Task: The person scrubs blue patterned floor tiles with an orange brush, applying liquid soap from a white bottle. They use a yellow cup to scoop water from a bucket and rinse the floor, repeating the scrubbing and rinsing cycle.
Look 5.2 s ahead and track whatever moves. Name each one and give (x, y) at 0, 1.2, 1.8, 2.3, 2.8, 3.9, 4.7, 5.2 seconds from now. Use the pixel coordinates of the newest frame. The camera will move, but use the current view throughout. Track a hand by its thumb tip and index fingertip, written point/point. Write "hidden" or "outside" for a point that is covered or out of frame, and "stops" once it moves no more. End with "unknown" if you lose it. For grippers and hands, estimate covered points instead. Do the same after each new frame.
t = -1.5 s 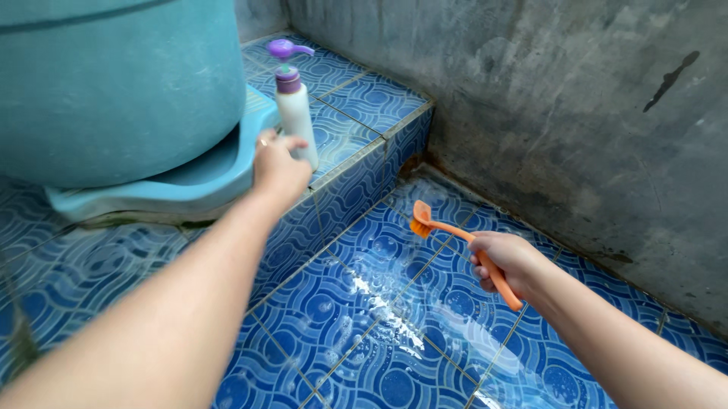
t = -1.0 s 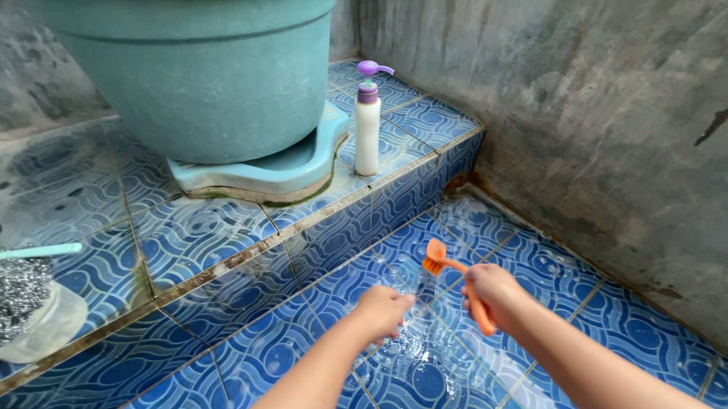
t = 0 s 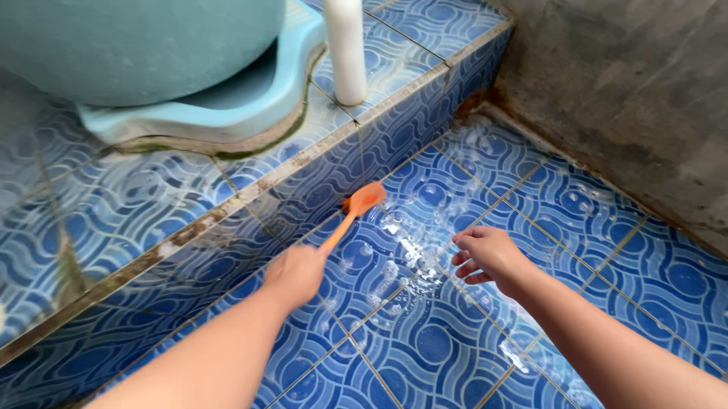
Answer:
orange scrub brush: (331, 243) (222, 313) (212, 315) (261, 280) (339, 220) (363, 210) (369, 218) (401, 178)
left hand: (327, 250)/(313, 267) (215, 316)/(183, 357) (204, 318)/(171, 367) (249, 291)/(220, 325) (337, 224)/(313, 245) (360, 215)/(342, 232) (364, 230)/(352, 247) (403, 180)/(382, 194)
right hand: (457, 237)/(453, 241) (456, 233)/(480, 208) (455, 235)/(479, 212) (452, 236)/(476, 209) (463, 235)/(485, 210) (497, 230)/(518, 205) (524, 223)/(545, 201) (526, 227)/(548, 204)

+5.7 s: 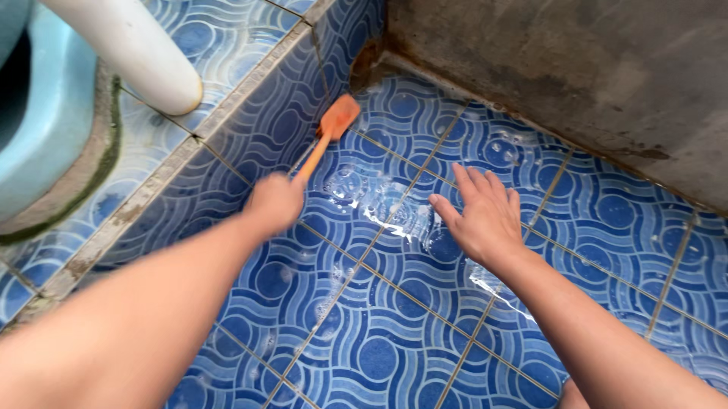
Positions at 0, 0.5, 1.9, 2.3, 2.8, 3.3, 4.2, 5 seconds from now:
orange scrub brush: (305, 173) (257, 254) (256, 223) (309, 157) (305, 155) (238, 255) (292, 188) (285, 184)
left hand: (304, 174)/(288, 193) (251, 265)/(247, 291) (253, 229)/(240, 263) (310, 155)/(299, 183) (306, 155)/(292, 188) (231, 270)/(216, 300) (298, 188)/(275, 212) (284, 188)/(263, 227)
right hand: (433, 202)/(459, 163) (429, 210)/(455, 172) (441, 201)/(469, 167) (441, 198)/(470, 164) (445, 200)/(474, 167) (434, 202)/(461, 165) (443, 202)/(471, 169) (450, 204)/(478, 170)

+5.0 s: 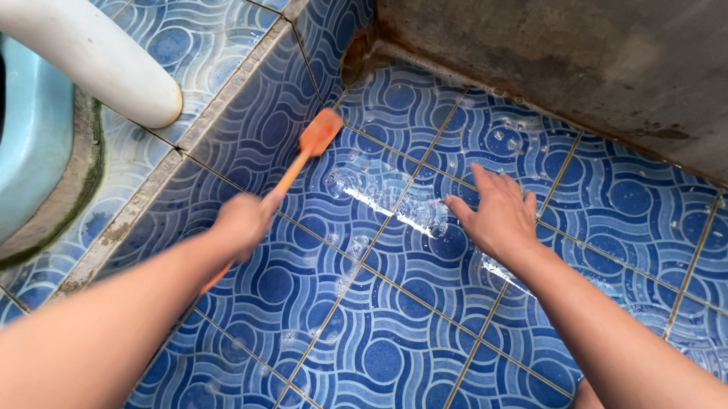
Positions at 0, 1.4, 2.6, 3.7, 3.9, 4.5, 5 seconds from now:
orange scrub brush: (280, 190) (191, 328) (309, 143) (260, 249) (262, 235) (237, 269) (286, 251)
left hand: (279, 194)/(260, 234) (186, 350)/(166, 380) (316, 147)/(299, 176) (260, 262)/(251, 278) (267, 242)/(249, 266) (236, 288)/(220, 316) (279, 242)/(293, 274)
right hand: (449, 203)/(478, 165) (412, 224)/(433, 176) (441, 225)/(458, 178) (460, 221)/(481, 177) (463, 219)/(483, 177) (458, 219)/(477, 173) (387, 233)/(392, 212)

